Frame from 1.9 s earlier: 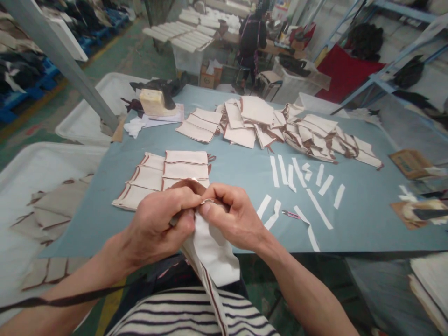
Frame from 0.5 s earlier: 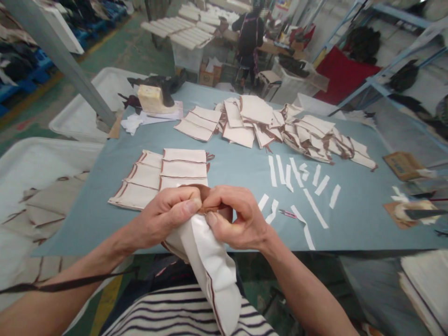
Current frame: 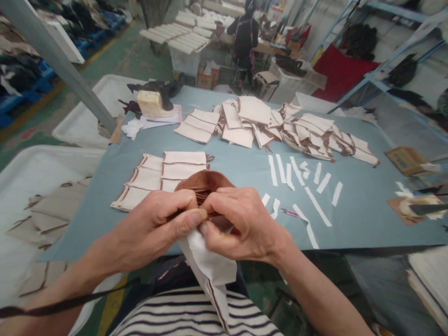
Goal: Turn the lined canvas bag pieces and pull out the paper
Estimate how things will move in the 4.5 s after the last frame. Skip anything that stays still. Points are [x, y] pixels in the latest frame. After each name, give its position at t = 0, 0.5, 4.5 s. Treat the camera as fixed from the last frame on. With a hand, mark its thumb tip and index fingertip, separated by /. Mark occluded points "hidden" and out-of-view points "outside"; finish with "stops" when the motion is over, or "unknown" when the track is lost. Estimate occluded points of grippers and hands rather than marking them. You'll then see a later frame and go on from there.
cream canvas bag piece with brown lining: [206, 247] [206, 252] [124, 216]
left hand: [204, 211]/[178, 234] [200, 207]/[181, 232] outside

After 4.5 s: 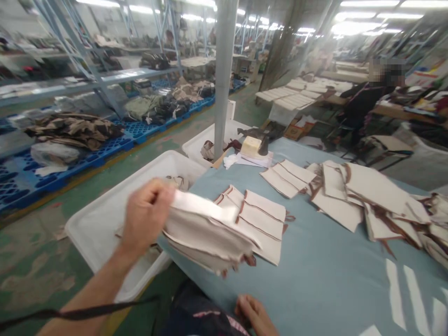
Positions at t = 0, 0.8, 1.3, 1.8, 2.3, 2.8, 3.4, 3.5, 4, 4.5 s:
cream canvas bag piece with brown lining: [209, 233] [156, 196] stops
cream canvas bag piece with brown lining: [262, 224] [262, 221] [289, 210] outside outside outside hidden hidden outside outside
left hand: [171, 186]/[161, 208] [234, 233]/[233, 227] [238, 234]/[236, 226] [291, 233]/[288, 233] outside outside outside outside outside outside

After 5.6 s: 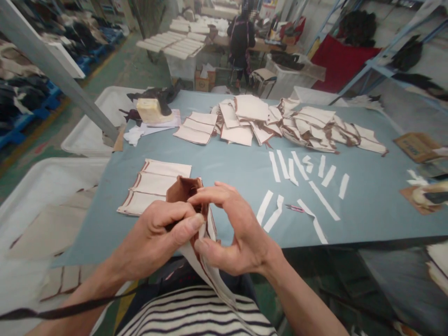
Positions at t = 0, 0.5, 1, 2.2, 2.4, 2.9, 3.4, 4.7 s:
cream canvas bag piece with brown lining: [199, 245] [197, 244] [200, 249] [200, 252] [202, 254] [197, 259] [198, 255] [195, 233]
left hand: [201, 218]/[184, 245] [179, 196]/[191, 237] [192, 224]/[191, 240] [187, 220]/[192, 234] [191, 218]/[194, 231] [182, 225]/[187, 234] [186, 225]/[194, 228] [184, 218]/[205, 213]
right hand: [200, 234]/[195, 205] [196, 232]/[190, 217] [195, 231]/[191, 219] [198, 227]/[201, 228] [200, 225]/[206, 228] [198, 228]/[205, 234] [200, 226]/[205, 231] [197, 215]/[198, 221]

